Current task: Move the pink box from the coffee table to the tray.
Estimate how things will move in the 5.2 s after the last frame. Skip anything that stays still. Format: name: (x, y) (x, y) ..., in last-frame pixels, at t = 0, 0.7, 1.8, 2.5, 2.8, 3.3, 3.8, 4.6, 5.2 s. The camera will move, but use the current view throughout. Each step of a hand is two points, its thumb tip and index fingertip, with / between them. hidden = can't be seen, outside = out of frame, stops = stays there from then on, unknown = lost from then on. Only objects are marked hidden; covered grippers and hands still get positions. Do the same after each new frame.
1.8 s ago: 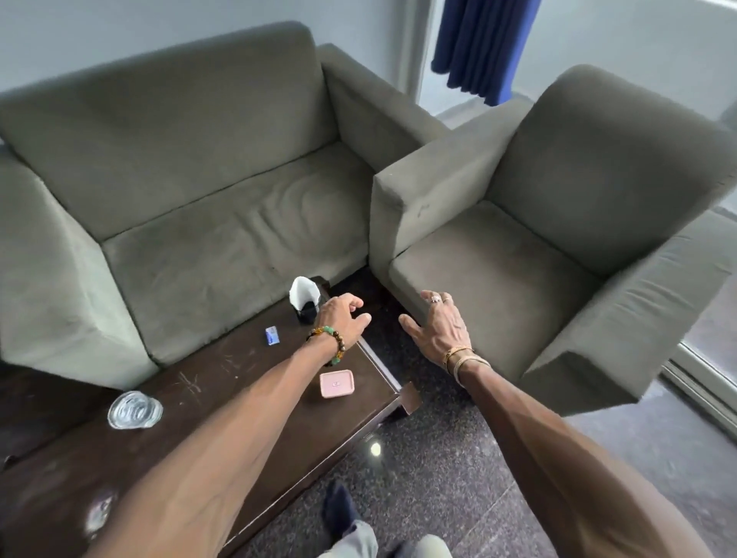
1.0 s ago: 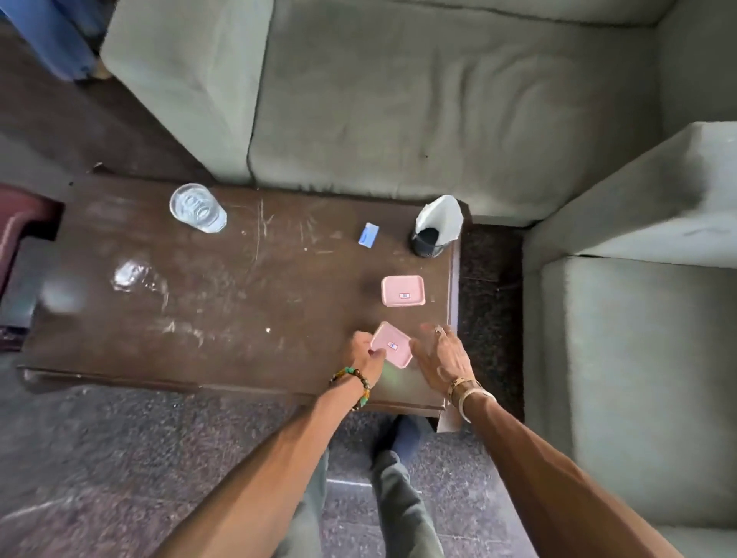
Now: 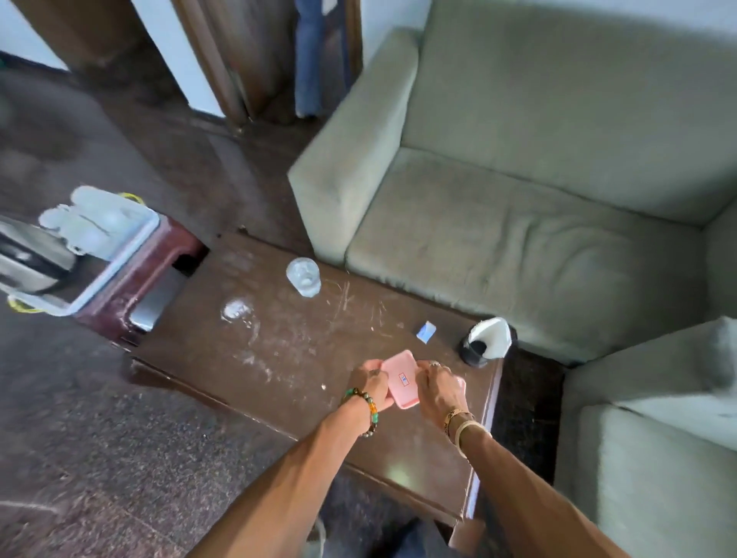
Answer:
pink plastic box: (402, 379) (104, 364) outside outside outside (77, 208) (106, 210) (64, 186) outside
left hand: (385, 382)/(391, 365) (95, 368)/(106, 344) outside outside (12, 199)/(18, 192) (85, 212)/(99, 212) (110, 216)/(121, 215) (82, 203)/(91, 208) (37, 173)/(39, 182)
right hand: (420, 368)/(412, 371) (141, 339)/(151, 347) outside outside (36, 208)/(48, 212) (97, 222)/(111, 221) (125, 227)/(135, 228) (106, 211)/(131, 213) (63, 210)/(95, 209)

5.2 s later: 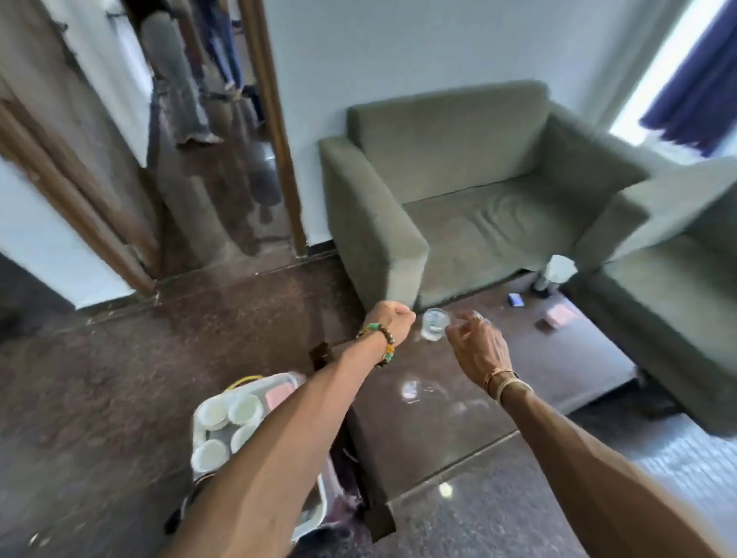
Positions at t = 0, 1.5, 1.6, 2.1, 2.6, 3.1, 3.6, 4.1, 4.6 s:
left hand: (415, 319)/(416, 326) outside outside (724, 306)/(730, 305) (623, 283)/(631, 278) (577, 303)/(574, 303) (556, 318)/(560, 314) (568, 317)/(559, 316) (554, 333)/(545, 335)
right hand: (449, 329)/(454, 317) outside outside outside (666, 285)/(661, 290) (599, 302)/(596, 308) (573, 308)/(570, 312) (584, 297)/(579, 303) (577, 306)/(569, 314)

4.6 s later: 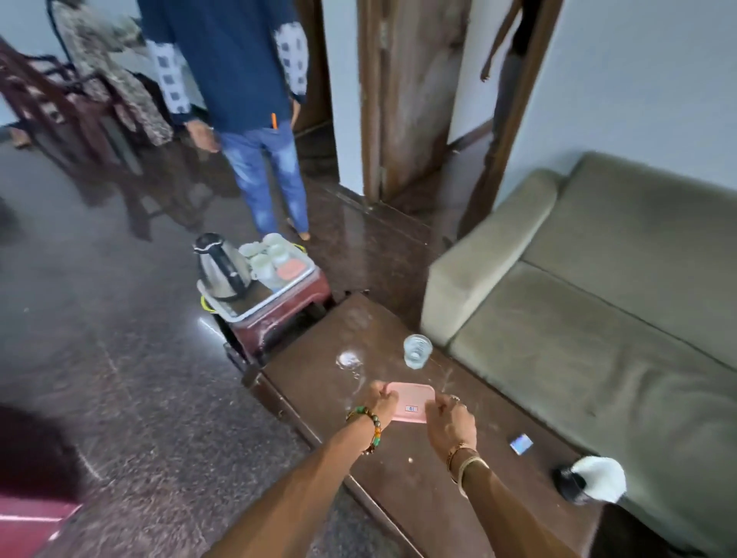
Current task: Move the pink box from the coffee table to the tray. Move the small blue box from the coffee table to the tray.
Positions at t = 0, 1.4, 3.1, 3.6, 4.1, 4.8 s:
pink plastic box: (410, 403) (217, 276) (270, 283) stops
left hand: (392, 395)/(391, 391) (202, 272)/(208, 273) unknown
right hand: (432, 404)/(426, 407) (222, 268)/(227, 268) (271, 280)/(274, 281) (269, 278)/(275, 282) (271, 259)/(285, 260) (291, 332)/(301, 340)

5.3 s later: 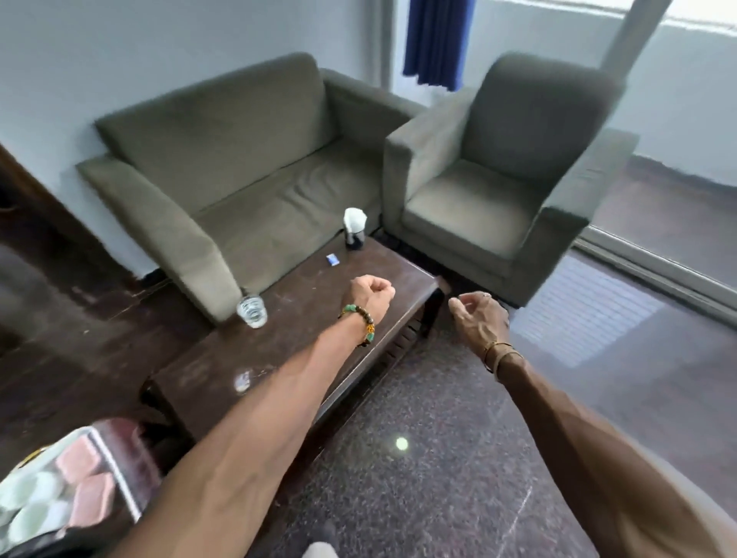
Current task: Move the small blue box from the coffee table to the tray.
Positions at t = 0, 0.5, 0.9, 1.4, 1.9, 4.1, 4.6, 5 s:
small blue box: (333, 260) (333, 260) (333, 260) (333, 260) (333, 260) (275, 246) (222, 371) (145, 519)
left hand: (393, 292)/(392, 291) (457, 266)/(457, 262) (452, 220)/(454, 215) (402, 189)/(401, 187) (340, 218)/(341, 211) unknown
right hand: (453, 299)/(454, 304) (521, 278)/(526, 282) (512, 226)/(519, 231) (454, 177)/(456, 179) (383, 208)/(382, 211) (275, 238)/(275, 244) (224, 351)/(213, 362) (143, 498)/(131, 509)

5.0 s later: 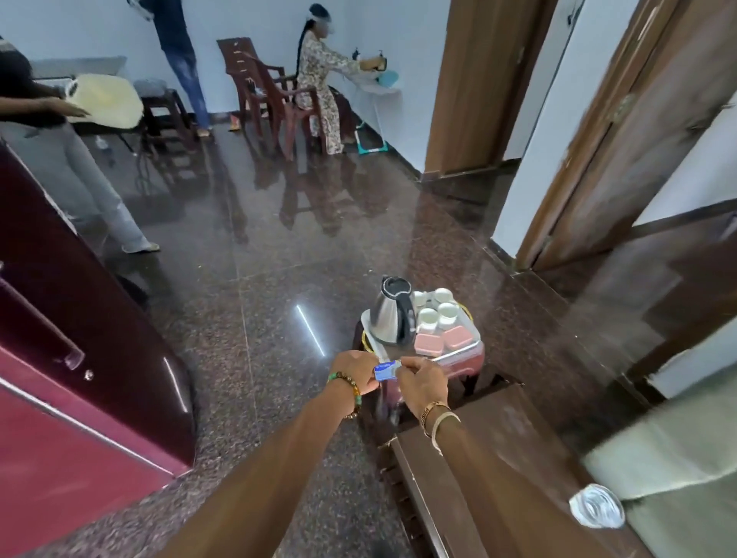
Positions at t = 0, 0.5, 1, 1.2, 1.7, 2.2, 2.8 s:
small blue box: (386, 370) (361, 303) (403, 271) (421, 274) (458, 302) (472, 308) (475, 326)
right hand: (398, 370)/(395, 363) (369, 305)/(367, 303) (410, 276)/(405, 278) (427, 279)/(429, 279) (462, 303)/(461, 308) (473, 313)/(469, 316) (475, 330)/(475, 333)

